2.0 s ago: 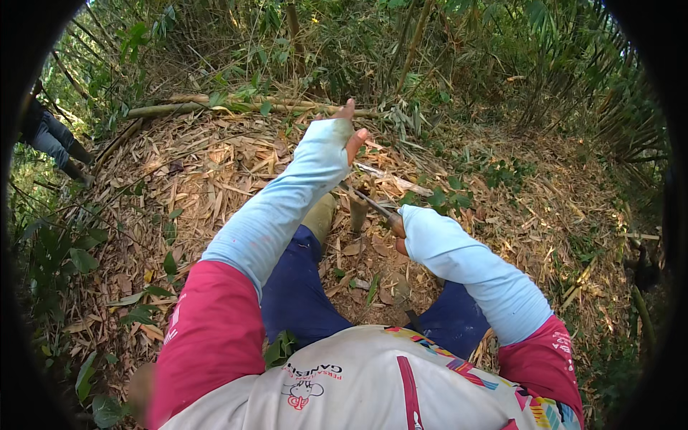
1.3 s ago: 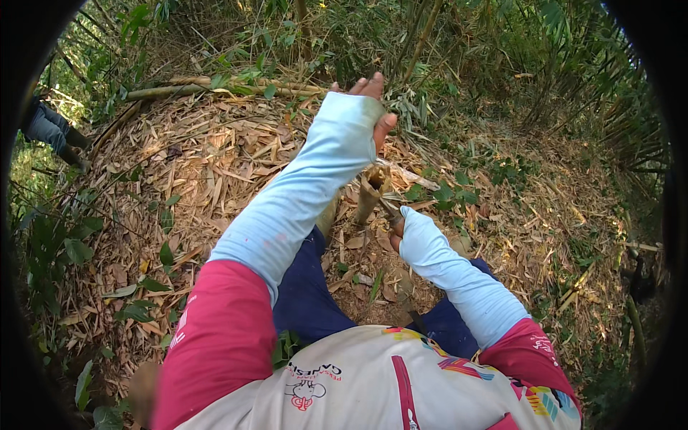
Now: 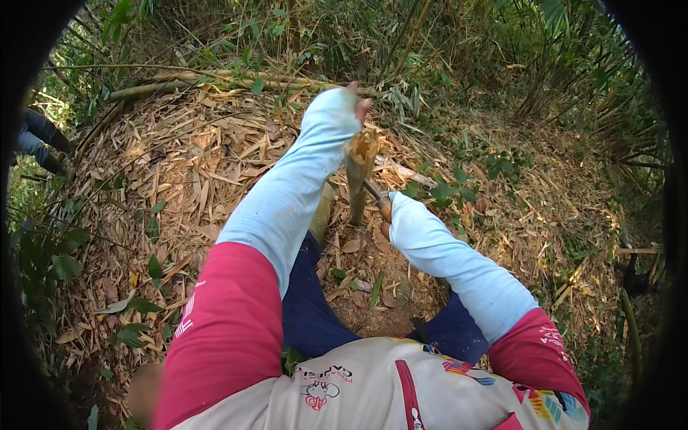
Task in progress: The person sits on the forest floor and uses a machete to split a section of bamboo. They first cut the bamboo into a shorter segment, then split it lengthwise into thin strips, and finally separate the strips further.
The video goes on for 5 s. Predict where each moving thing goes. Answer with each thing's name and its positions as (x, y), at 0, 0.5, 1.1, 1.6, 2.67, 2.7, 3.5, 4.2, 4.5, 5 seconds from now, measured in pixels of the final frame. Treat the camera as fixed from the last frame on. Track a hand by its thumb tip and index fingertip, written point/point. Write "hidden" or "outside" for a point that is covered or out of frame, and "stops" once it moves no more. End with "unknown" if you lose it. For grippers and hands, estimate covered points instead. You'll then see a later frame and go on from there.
machete with wooden handle: (372, 190) (388, 203) (384, 211) (384, 222) (324, 224) (326, 222) (369, 214) (377, 226) (365, 211) (367, 190)
bamboo section: (358, 177) (376, 187) (383, 186) (387, 197) (321, 203) (324, 203) (356, 186) (371, 202) (356, 180) (360, 154)
left hand: (367, 105)/(355, 96) (382, 125)/(371, 125) (400, 144)/(386, 139) (397, 154)/(382, 151) (328, 154)/(320, 146) (328, 152)/(320, 145) (366, 152)/(358, 148) (389, 162)/(380, 155) (376, 149)/(365, 140) (375, 131)/(362, 125)
right hand: (383, 226)/(389, 211) (402, 239)/(411, 216) (382, 233)/(390, 222) (384, 247)/(393, 234) (331, 238)/(334, 236) (332, 235)/(337, 236) (378, 234)/(379, 235) (380, 247)/(382, 244) (369, 227)/(372, 227) (371, 205)/(371, 210)

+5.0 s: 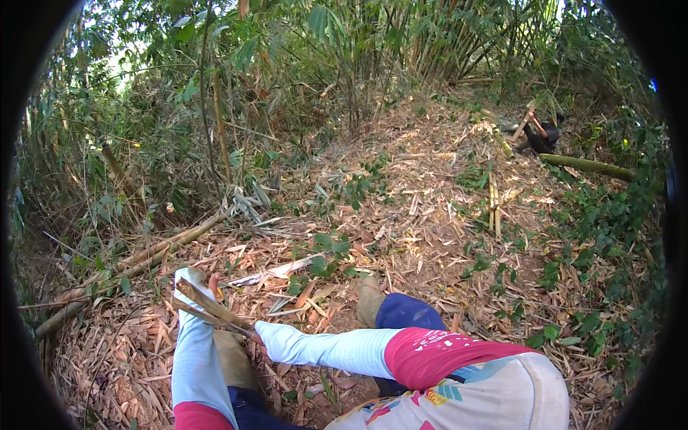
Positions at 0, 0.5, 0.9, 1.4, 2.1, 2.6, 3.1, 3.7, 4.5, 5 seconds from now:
machete with wooden handle: (243, 331) (234, 325) (269, 70) (308, 299) (328, 289) (344, 282) (291, 338) (295, 354) (303, 338) (302, 331)
bamboo section: (215, 310) (214, 312) (151, 236) (307, 295) (326, 135) (334, 256) (262, 279) (263, 338) (276, 323) (274, 311)
left hand: (213, 280)/(202, 283) (189, 373)/(182, 372) (253, 419)/(236, 415) (252, 420)/(236, 417) (250, 418)/(237, 417) (250, 418)/(235, 414) (253, 367)/(199, 338) (267, 352)/(245, 337) (272, 321)/(254, 292) (271, 319)/(244, 285)
right hand: (254, 340)/(259, 343) (261, 348)/(255, 335) (271, 208)/(271, 173) (332, 342)/(333, 329) (404, 301)/(401, 286) (368, 332)/(368, 317) (329, 372)/(322, 358) (317, 381)/(315, 365) (330, 342)/(327, 336) (330, 334)/(324, 325)

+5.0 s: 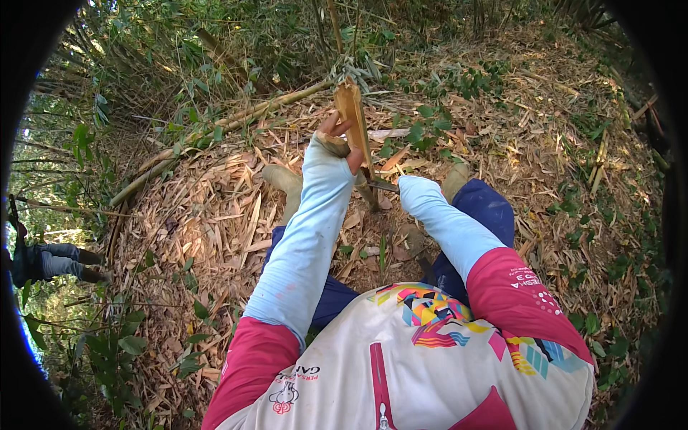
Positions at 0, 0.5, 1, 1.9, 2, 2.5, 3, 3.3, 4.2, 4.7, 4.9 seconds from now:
machete with wooden handle: (382, 186) (382, 192) (376, 204) (391, 215) (389, 211) (389, 205) (389, 203) (387, 207) (426, 179) (417, 229) (408, 205)
bamboo section: (358, 140) (360, 147) (341, 150) (350, 124) (352, 122) (354, 116) (350, 110) (333, 120) (487, 76) (394, 141) (390, 109)
left hand: (352, 147)/(335, 110) (365, 136)/(339, 119) (330, 129)/(310, 120) (349, 106)/(339, 86) (351, 105)/(342, 86) (354, 82)/(343, 63) (351, 61)/(338, 48) (324, 57)/(313, 48) (295, 75)/(294, 64) (350, 126)/(334, 123) (336, 124)/(321, 123)
right hand: (408, 197)/(405, 188) (405, 205)/(405, 199) (386, 222)/(389, 211) (405, 234)/(411, 227) (409, 230)/(412, 223) (412, 221)/(415, 215) (409, 219)/(414, 214) (400, 223)/(407, 221) (431, 225)/(438, 221) (421, 250)/(427, 252) (413, 235)/(418, 228)

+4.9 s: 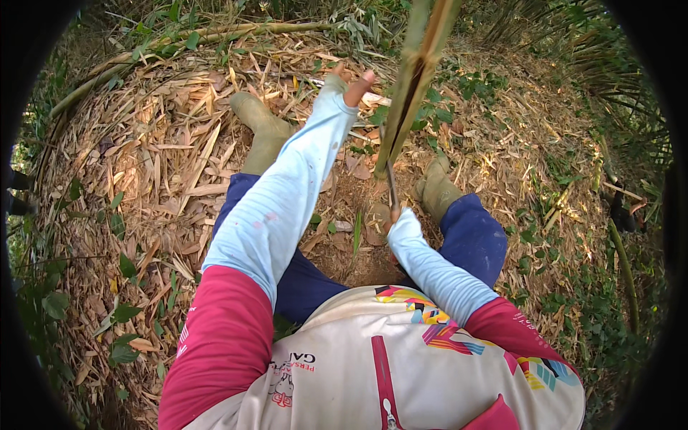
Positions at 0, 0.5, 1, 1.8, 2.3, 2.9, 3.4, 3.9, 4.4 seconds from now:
machete with wooden handle: (391, 186) (517, 58) (391, 209) (375, 197) (363, 198) (361, 204) (358, 207) (360, 206) (356, 183)
bamboo section: (411, 81) (569, 25) (388, 147) (303, 65) (257, 83) (375, 94) (349, 94) (328, 91) (364, 85)
left hand: (375, 75)/(338, 65) (351, 57)/(320, 48) (356, 101)/(324, 91) (252, 26)/(262, 27) (198, 25)/(212, 40) (384, 103)/(366, 90) (357, 100)/(341, 93) (328, 71)/(316, 76) (368, 80)/(348, 79)
right hand: (389, 219)/(394, 213) (468, 105)/(478, 107) (389, 232)/(387, 239) (387, 236)/(392, 226) (385, 228)/(387, 221) (377, 235)/(379, 230) (357, 238)/(361, 243) (365, 235)/(368, 238) (361, 213)/(366, 191)

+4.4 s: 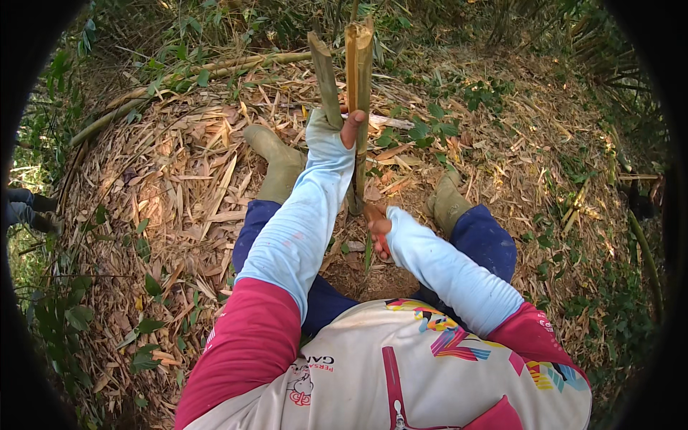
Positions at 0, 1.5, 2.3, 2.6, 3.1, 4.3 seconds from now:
machete with wooden handle: (363, 204) (518, 52) (469, 33) (464, 34) (532, 20) outside
bamboo section: (358, 113) (415, 185) (421, 215) (420, 207) (426, 209) (439, 178)
left hand: (359, 108)/(344, 108) (414, 203)/(404, 178) (434, 239)/(402, 172) (436, 224)/(418, 163) (437, 215)/(416, 187) (451, 178)/(434, 169)
right hand: (368, 233)/(374, 212) (437, 167)/(470, 131) (439, 186)/(458, 167) (433, 186)/(455, 169) (436, 182)/(483, 147) (432, 127)/(473, 101)

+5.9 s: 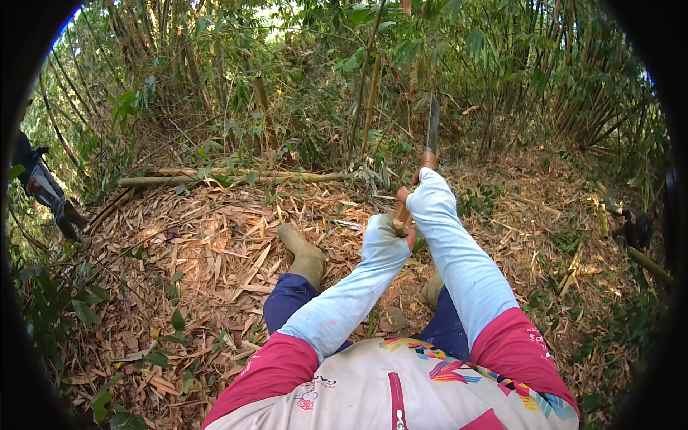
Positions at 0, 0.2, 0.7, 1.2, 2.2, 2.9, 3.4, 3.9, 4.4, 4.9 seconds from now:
machete with wooden handle: (432, 131) (425, 128) (399, 123) (450, 140) (517, 249) (529, 232) (528, 232) (514, 220) (421, 194) (349, 196)
bamboo section: (403, 218) (398, 219) (383, 222) (403, 238) (429, 277) (459, 239) (444, 233) (420, 232) (334, 271) (333, 288)
narrow split bamboo strip: hidden hidden hidden (328, 292) (292, 294) (292, 293) (295, 292) (295, 290) (329, 317) (323, 326)
left hand: (412, 228)/(404, 226) (401, 234)/(392, 231) (374, 247)/(364, 249) (321, 287)/(309, 289) (205, 286)/(221, 288) (209, 285)/(227, 285) (214, 283)/(229, 279) (315, 295)/(297, 272) (352, 322)/(334, 272) (346, 301)/(334, 262)
right hand: (403, 195)/(417, 186) (399, 191)/(413, 182) (382, 186)/(395, 175) (434, 186)/(442, 177) (512, 252)/(517, 257) (527, 231)/(529, 236) (526, 232)/(523, 238) (513, 223)/(510, 228) (429, 219)/(432, 215) (367, 224)/(373, 216)

